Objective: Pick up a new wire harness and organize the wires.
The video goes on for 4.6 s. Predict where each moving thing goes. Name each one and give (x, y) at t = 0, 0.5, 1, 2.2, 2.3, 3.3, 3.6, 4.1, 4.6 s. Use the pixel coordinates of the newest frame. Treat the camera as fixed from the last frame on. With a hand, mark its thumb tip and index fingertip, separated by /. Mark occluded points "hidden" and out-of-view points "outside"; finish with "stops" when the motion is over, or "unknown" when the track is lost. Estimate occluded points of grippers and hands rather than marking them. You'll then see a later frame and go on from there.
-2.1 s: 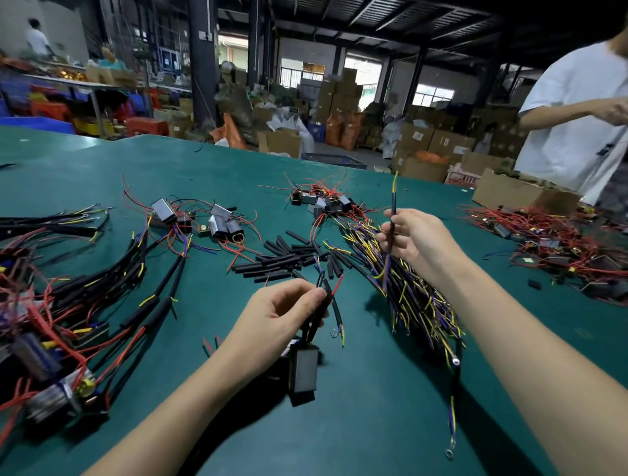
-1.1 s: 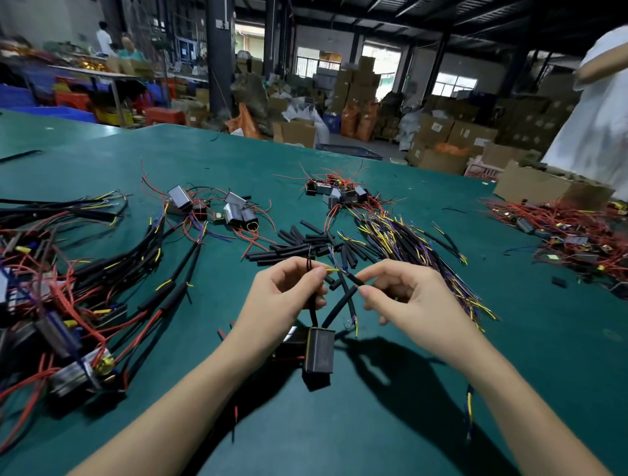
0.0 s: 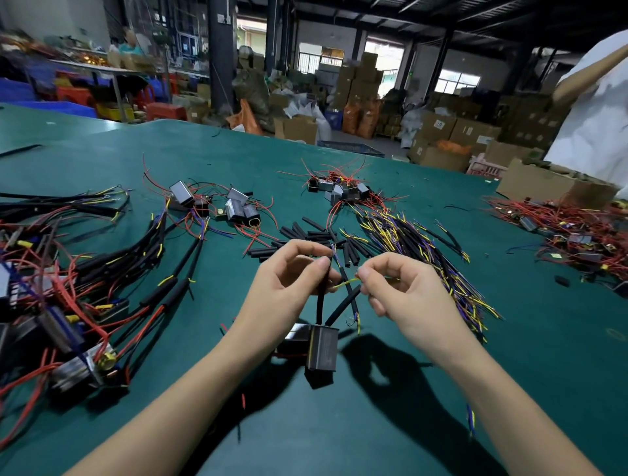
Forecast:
black and silver module with red and black leads: (319, 344) (319, 345) (319, 345) (316, 351) (314, 348) (308, 341) (307, 340) (311, 350) (301, 354)
black-sleeved yellow and purple wire harness: (385, 279) (389, 281) (394, 287) (401, 294) (399, 299) (379, 286) (394, 291) (394, 299) (381, 292)
left hand: (327, 261)/(334, 259) (343, 268)/(350, 273) (341, 264)/(343, 284) (356, 289)/(354, 295) (354, 287)/(354, 299) (343, 284)/(335, 297) (345, 274)/(346, 290) (349, 280)/(348, 285) (336, 271)/(324, 283)
right hand: (356, 269)/(359, 280) (353, 268)/(355, 281) (352, 275)/(349, 277) (363, 292)/(372, 301) (368, 292)/(371, 299) (356, 272)/(358, 279) (355, 282)/(349, 280) (359, 288)/(355, 285) (347, 277)/(345, 276)

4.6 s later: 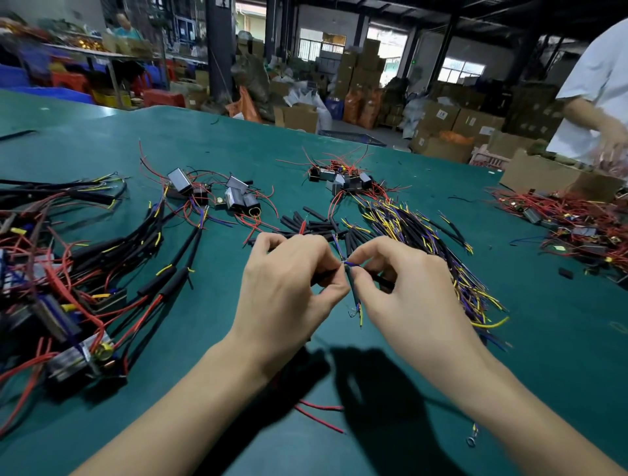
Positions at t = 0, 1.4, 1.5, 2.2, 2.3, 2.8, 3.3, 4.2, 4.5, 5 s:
black and silver module with red and black leads: (302, 345) (286, 370) (286, 369) (287, 365) (287, 363) (285, 373) (294, 365) (286, 369) (288, 364) (291, 370)
black-sleeved yellow and purple wire harness: (385, 283) (398, 321) (393, 323) (377, 327) (383, 322) (396, 303) (407, 338) (397, 324) (364, 320) (410, 324)
left hand: (339, 261)/(326, 273) (345, 264)/(336, 275) (344, 264)/(336, 275) (347, 256)/(337, 267) (349, 260)/(338, 268) (365, 270)/(364, 282) (349, 263)/(347, 270) (366, 270)/(368, 279) (348, 258)/(347, 264) (362, 281)/(362, 283)
right hand: (350, 267)/(348, 266) (356, 267)/(357, 264) (361, 269)/(351, 273) (352, 274)/(352, 269) (356, 272)/(352, 266) (376, 271)/(367, 270) (366, 274)/(367, 280) (368, 277)/(369, 266) (371, 270)/(354, 280) (378, 264)/(371, 268)

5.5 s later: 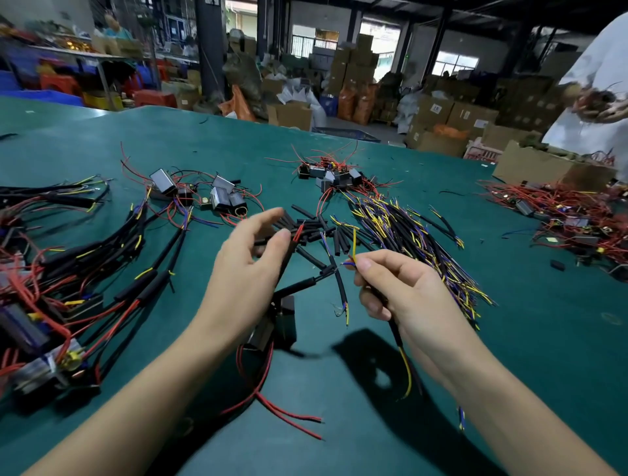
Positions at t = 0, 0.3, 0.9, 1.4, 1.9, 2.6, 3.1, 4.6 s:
black and silver module with red and black leads: (270, 326) (270, 331) (270, 337) (279, 337) (264, 368) (259, 390) (261, 382) (250, 360)
black-sleeved yellow and purple wire harness: (392, 322) (395, 310) (389, 307) (389, 311) (369, 284) (369, 285) (373, 274) (375, 289)
left hand: (286, 230)/(292, 214) (321, 250)/(335, 243) (339, 248)/(339, 253) (346, 253)/(349, 258) (345, 254)/(347, 264) (344, 263)/(348, 264) (337, 264)/(344, 270) (335, 282)/(339, 277)
right hand: (355, 260)/(350, 271) (359, 258)/(350, 267) (354, 258)/(346, 268) (351, 259)/(343, 270) (348, 259)/(345, 260) (347, 260)/(342, 256) (342, 267)/(344, 268) (339, 277)/(339, 284)

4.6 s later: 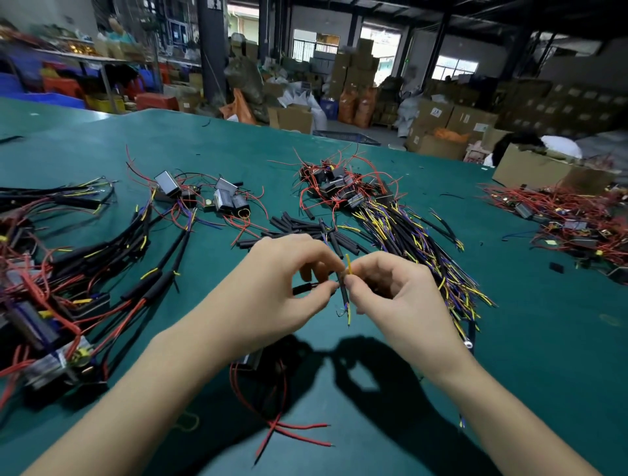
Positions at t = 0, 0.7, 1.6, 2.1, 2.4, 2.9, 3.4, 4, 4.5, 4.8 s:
black and silver module with red and black leads: (255, 357) (271, 361) (259, 364) (262, 366) (255, 358) (254, 362) (256, 362) (262, 358) (263, 365) (261, 364)
black-sleeved yellow and purple wire harness: (377, 289) (394, 315) (377, 295) (391, 320) (376, 293) (390, 320) (394, 332) (397, 339) (391, 324) (396, 329)
left hand: (338, 282)/(342, 277) (340, 270)/(327, 279) (343, 292)/(344, 281) (345, 283)/(334, 289) (343, 280)/(343, 297) (337, 289)/(342, 280) (339, 268)/(333, 276) (345, 274)/(341, 274) (341, 272)/(343, 275) (341, 271)/(341, 267)
right hand: (342, 278)/(342, 284) (347, 279)/(346, 288) (345, 283)/(349, 290) (346, 285)/(352, 297) (352, 285)/(353, 290) (347, 282)/(350, 296) (346, 283)/(346, 295) (347, 287)/(349, 294) (347, 275)/(347, 284) (350, 277)/(342, 282)

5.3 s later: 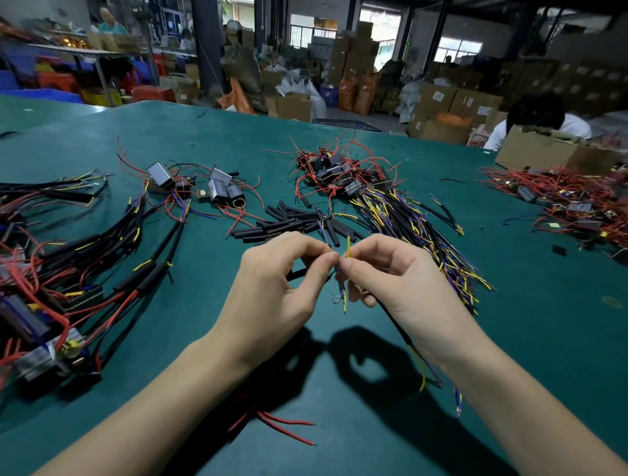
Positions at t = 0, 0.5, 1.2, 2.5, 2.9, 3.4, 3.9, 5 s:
black and silver module with red and black leads: (265, 368) (270, 350) (266, 344) (269, 345) (275, 345) (236, 336) (233, 358) (241, 365)
black-sleeved yellow and purple wire harness: (388, 312) (376, 278) (375, 276) (387, 295) (377, 291) (353, 268) (358, 276) (376, 282)
left hand: (331, 253)/(330, 260) (332, 248)/(337, 264) (341, 252)/(342, 249) (343, 253)/(349, 259) (338, 251)/(339, 266) (333, 266)/(315, 283) (326, 263)/(321, 272) (337, 280)/(337, 294)
right hand: (337, 261)/(342, 266) (337, 257)/(340, 264) (348, 250)/(344, 255) (343, 256)/(340, 252) (339, 257)/(337, 262) (335, 263)/(333, 267) (332, 264)/(334, 272) (348, 287)/(349, 289)

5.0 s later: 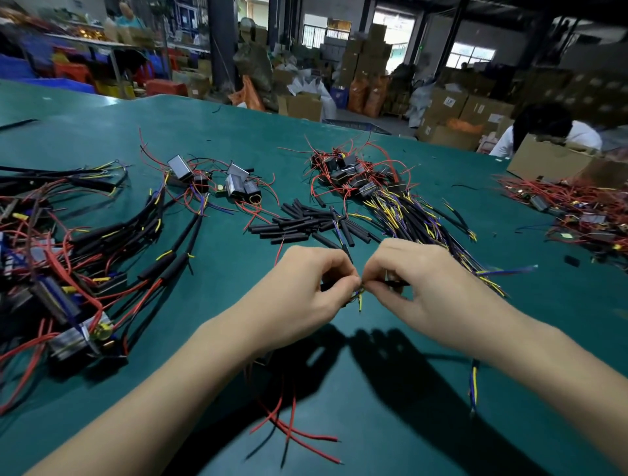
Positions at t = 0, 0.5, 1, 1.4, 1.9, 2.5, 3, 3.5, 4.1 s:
black and silver module with red and black leads: (261, 356) (262, 352) (260, 342) (264, 349) (263, 357) (301, 269) (303, 269) (303, 268) (262, 351)
black-sleeved yellow and purple wire harness: (395, 282) (397, 287) (376, 284) (402, 273) (395, 284) (419, 326) (418, 332) (421, 329) (395, 298)
left hand: (356, 279)/(356, 292) (357, 276)/(354, 292) (350, 269)/(343, 283) (352, 266)/(354, 280) (352, 274)/(354, 287) (359, 299)/(361, 304) (358, 303)/(360, 302) (358, 297)/(359, 300) (343, 278)/(343, 293)
right hand: (367, 286)/(369, 288) (363, 285)/(364, 290) (347, 268)/(351, 270) (357, 267)/(354, 270) (356, 280)/(353, 282) (359, 311)/(366, 308) (356, 320)/(363, 316) (355, 308)/(367, 309) (351, 290)/(355, 290)

